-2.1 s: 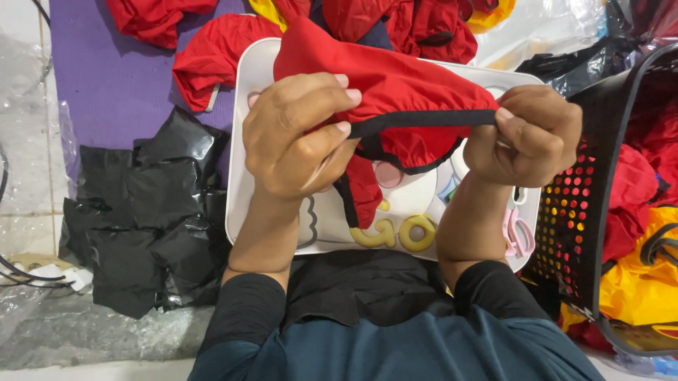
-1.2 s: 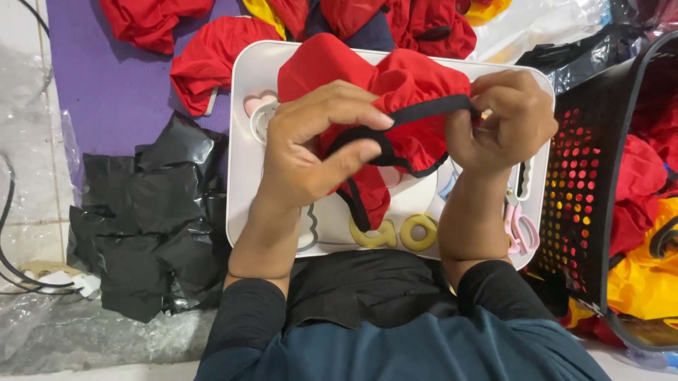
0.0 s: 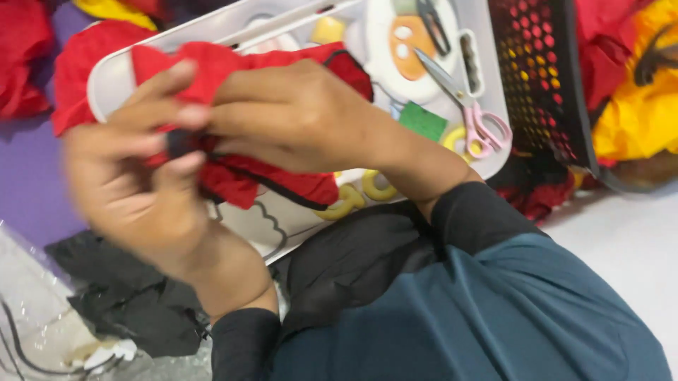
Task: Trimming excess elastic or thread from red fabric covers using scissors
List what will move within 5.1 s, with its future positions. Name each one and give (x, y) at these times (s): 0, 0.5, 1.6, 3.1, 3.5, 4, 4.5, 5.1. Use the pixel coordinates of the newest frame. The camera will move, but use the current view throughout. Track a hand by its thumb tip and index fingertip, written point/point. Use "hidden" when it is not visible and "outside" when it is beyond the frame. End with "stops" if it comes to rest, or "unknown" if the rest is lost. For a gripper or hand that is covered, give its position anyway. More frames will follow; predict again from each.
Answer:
red fabric cover with black trim: (254, 122) (257, 126) (196, 186) (195, 188) (196, 188) (196, 188) (196, 187) (200, 179)
black thread snips: (432, 26) (416, 4) (315, 92) (246, 123) (245, 118) (239, 127) (240, 115) (252, 109)
left hand: (199, 148)/(147, 140) (229, 141)/(186, 136) (213, 149)/(176, 152) (200, 155)/(167, 152) (202, 155)/(170, 151) (204, 154)/(173, 147) (195, 154)/(169, 143) (188, 152)/(159, 138)
right hand: (225, 140)/(211, 119) (412, 12)/outside (313, 107)/(329, 50) (243, 133)/(252, 98) (240, 130)/(251, 90) (243, 141)/(247, 103) (242, 121)/(243, 92) (253, 126)/(245, 85)

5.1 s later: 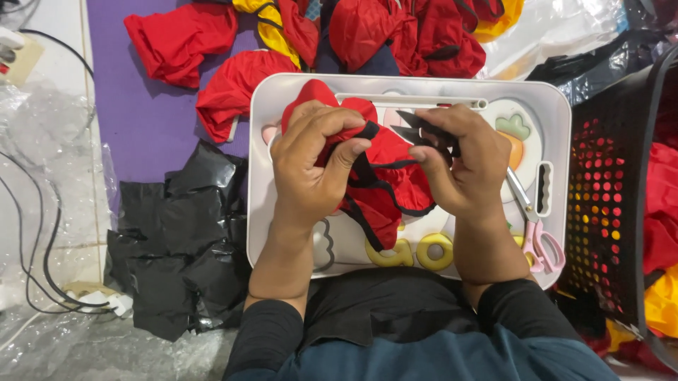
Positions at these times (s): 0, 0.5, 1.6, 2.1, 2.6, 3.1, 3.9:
red fabric cover with black trim: (369, 164) (370, 171) (364, 169) (366, 170) (375, 172) stops
black thread snips: (429, 132) (406, 142) (424, 131) (425, 166) (441, 161) (432, 155) (428, 142)
left hand: (372, 142)/(361, 126) (373, 143)/(372, 128) (364, 147)/(365, 129) (374, 153)/(390, 143) (407, 165)/(401, 136) (393, 152)/(395, 150) (368, 147)/(370, 156)
right hand: (410, 146)/(424, 116) (397, 149)/(400, 122) (410, 139)/(418, 110) (389, 154)/(401, 136) (420, 140)/(415, 142) (403, 144)/(403, 141) (395, 141)/(409, 132)

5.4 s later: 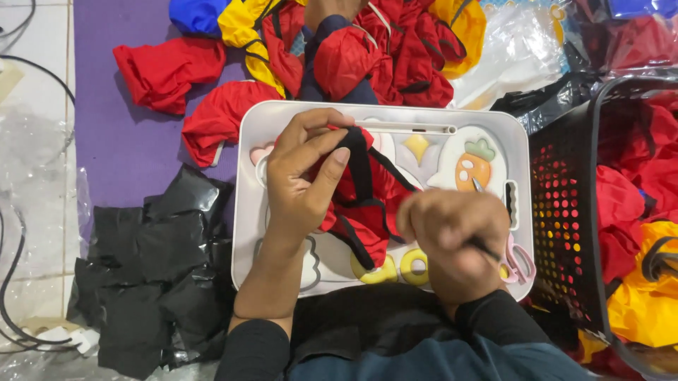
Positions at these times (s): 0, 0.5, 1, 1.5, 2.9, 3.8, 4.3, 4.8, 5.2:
red fabric cover with black trim: (360, 193) (373, 189) (372, 186) (369, 189) (354, 192) stops
black thread snips: (482, 248) (577, 359) (564, 304) (510, 171) (404, 151) (390, 156) (391, 157) (410, 162) (394, 160)
left hand: (347, 147)/(357, 133) (349, 151)/(359, 137) (354, 154)/(362, 140) (355, 155)/(363, 141) (359, 160)/(361, 145) (363, 155)/(370, 140) stops
right hand: (463, 270)/(447, 246) (531, 379)/outside (536, 361)/outside (497, 167)/(466, 180) (393, 164)/(398, 132) (382, 169)/(391, 140) (383, 171)/(393, 144) (395, 174)/(405, 140) (389, 174)/(395, 144)

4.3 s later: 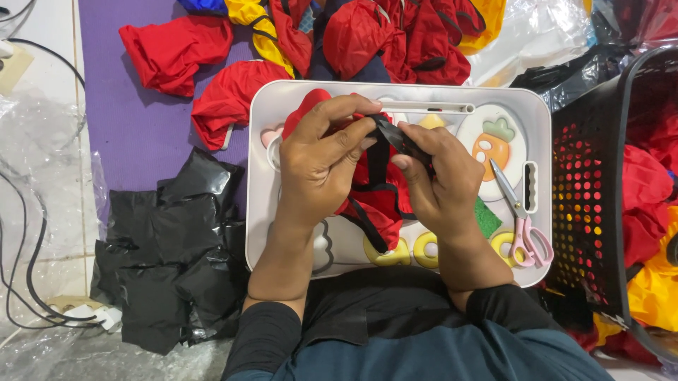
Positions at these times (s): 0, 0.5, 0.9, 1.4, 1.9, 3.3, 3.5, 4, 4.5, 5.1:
red fabric cover with black trim: (362, 178) (362, 177) (362, 177) (362, 178) (363, 177) (401, 153) (404, 152) (376, 164) (361, 154) (372, 151)
black thread snips: (400, 140) (421, 145) (404, 142) (402, 143) (405, 143) (527, 145) (520, 139) (513, 144) (500, 153) (500, 153)
left hand: (368, 138)/(382, 124) (367, 139)/(381, 122) (369, 141)/(380, 123) (367, 143)/(383, 127) (369, 145)/(383, 127) (365, 130)/(370, 114) (371, 134)/(376, 116) (379, 155)/(389, 140) (376, 142)/(381, 148) (349, 138)/(346, 155)
right hand: (391, 155)/(402, 126) (405, 158)/(415, 121) (398, 158)/(405, 126) (395, 160)/(403, 127) (398, 160)/(407, 128) (514, 147)/(526, 135) (510, 139)/(524, 123) (393, 164)/(417, 130) (381, 152)/(402, 143) (420, 132)/(425, 152)

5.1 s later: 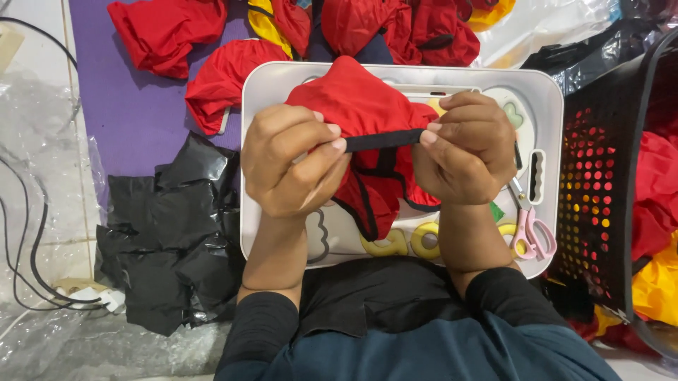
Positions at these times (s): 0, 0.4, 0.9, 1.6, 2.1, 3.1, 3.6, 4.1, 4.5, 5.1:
red fabric cover with black trim: (371, 140) (370, 145) (374, 134) (365, 151) (363, 150) (366, 135) (368, 138) (378, 139) (389, 132) (369, 146)
left hand: (346, 126)/(341, 145) (371, 134)/(382, 132) (324, 137)/(337, 121) (374, 137)/(375, 138) (380, 151)/(377, 139) (404, 166)/(402, 143) (386, 139)/(391, 143) (379, 141)/(383, 148) (359, 145)/(372, 121) (382, 154)/(391, 157)
right hand: (424, 118)/(428, 141) (397, 140)/(394, 136) (443, 114)/(451, 137) (407, 129)/(404, 131) (386, 135)/(393, 136) (414, 136)/(418, 149) (416, 134)/(421, 150) (448, 128)/(456, 147) (465, 115)/(474, 138) (407, 147)/(416, 158)

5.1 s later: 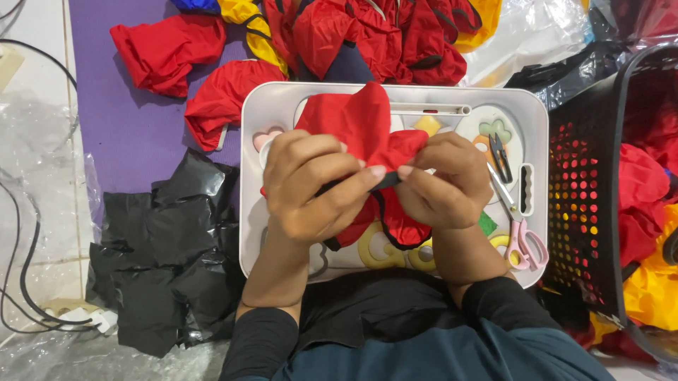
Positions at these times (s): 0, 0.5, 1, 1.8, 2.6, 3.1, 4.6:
left hand: (374, 167)/(383, 169) (339, 150)/(336, 156) (362, 149)/(371, 157) (384, 165)/(384, 134) (370, 161)/(365, 152) (364, 147)/(373, 145) (218, 137)/(232, 137)
right hand: (398, 159)/(407, 169) (406, 129)/(414, 113) (419, 142)/(408, 153) (411, 142)/(421, 146) (387, 152)/(389, 146) (373, 151)/(377, 136) (472, 100)/(469, 101)

